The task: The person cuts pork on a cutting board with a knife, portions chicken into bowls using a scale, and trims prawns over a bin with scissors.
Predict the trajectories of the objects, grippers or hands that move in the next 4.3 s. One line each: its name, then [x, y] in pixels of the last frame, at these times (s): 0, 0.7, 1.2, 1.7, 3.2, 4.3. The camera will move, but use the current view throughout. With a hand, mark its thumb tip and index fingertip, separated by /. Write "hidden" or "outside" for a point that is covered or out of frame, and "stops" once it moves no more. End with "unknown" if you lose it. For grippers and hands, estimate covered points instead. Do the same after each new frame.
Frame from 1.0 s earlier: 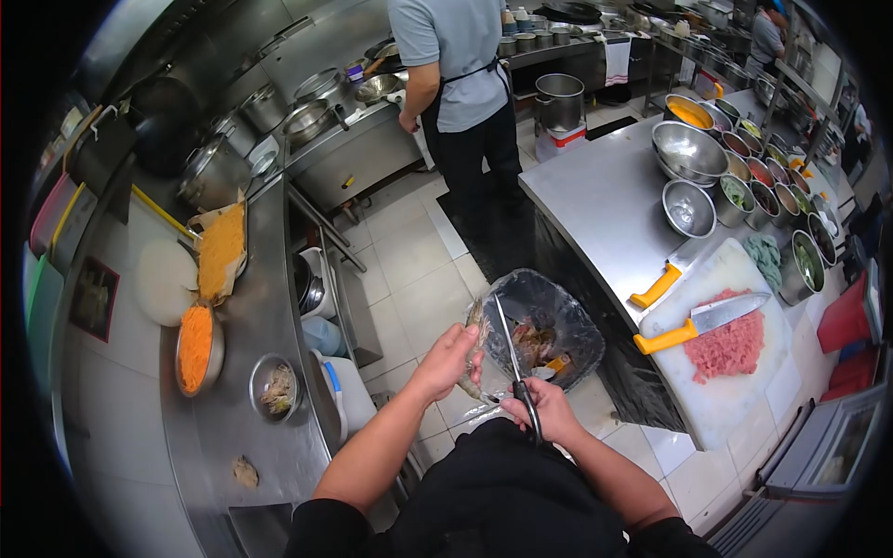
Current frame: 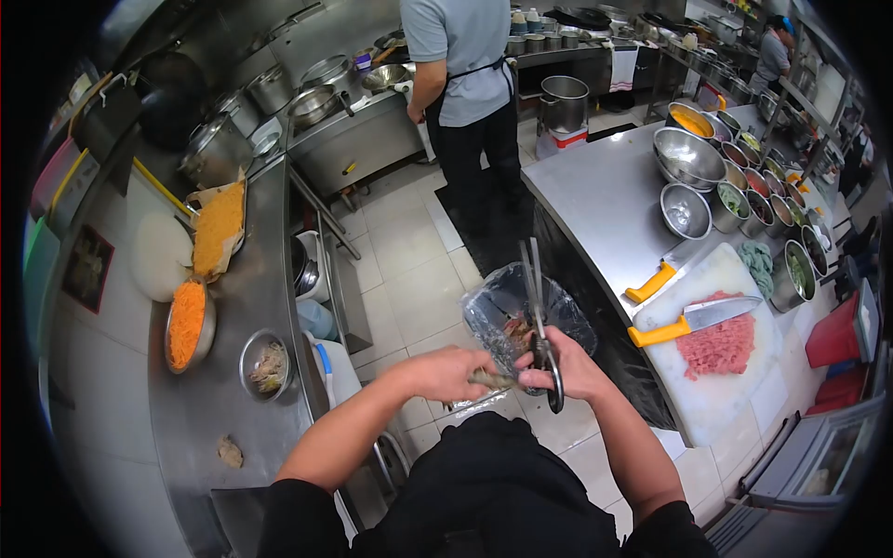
black-handled kitchen scissors: [540, 335] [510, 337] [470, 345] [498, 365] [469, 374] [474, 351]
raw prawn: [493, 379] [471, 371] [457, 353] [438, 315] [415, 282] [435, 281]
left hand: [487, 394]/[489, 373] [459, 382]/[444, 347] [448, 335]/[468, 342] [418, 275]/[437, 281] [406, 238]/[423, 258] [425, 228]/[443, 248]
right hand: [521, 380]/[526, 343] [483, 383]/[495, 348] [460, 379]/[479, 338] [485, 417]/[485, 370] [463, 414]/[462, 383] [463, 390]/[467, 369]

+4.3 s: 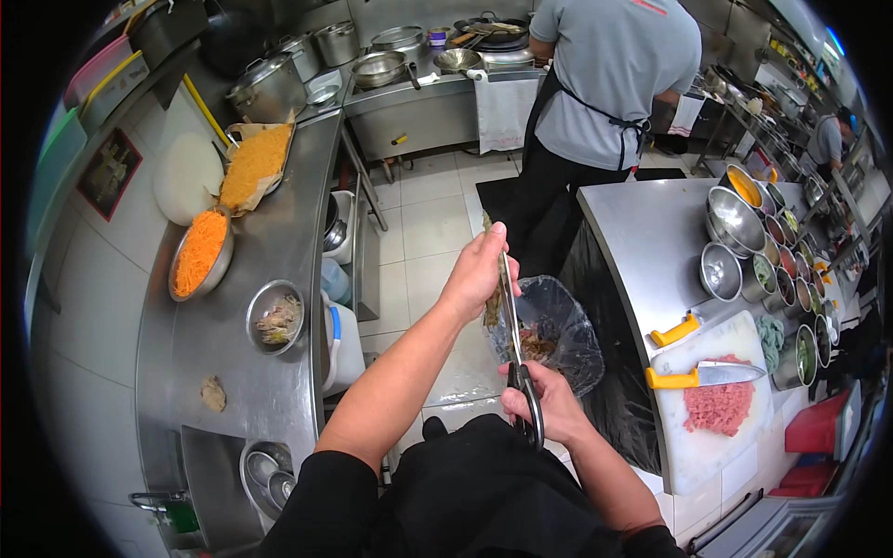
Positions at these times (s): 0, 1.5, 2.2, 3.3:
black-handled kitchen scissors: [516, 357] [462, 340] [86, 171] hidden
raw prawn: [494, 279] [419, 275] hidden hidden
left hand: [499, 224]/[509, 248] [409, 242]/[430, 259] [258, 336]/[254, 343] [265, 341]/[274, 342]
right hand: [500, 394]/[503, 373] [445, 373]/[453, 364] [110, 181]/[83, 169] unknown

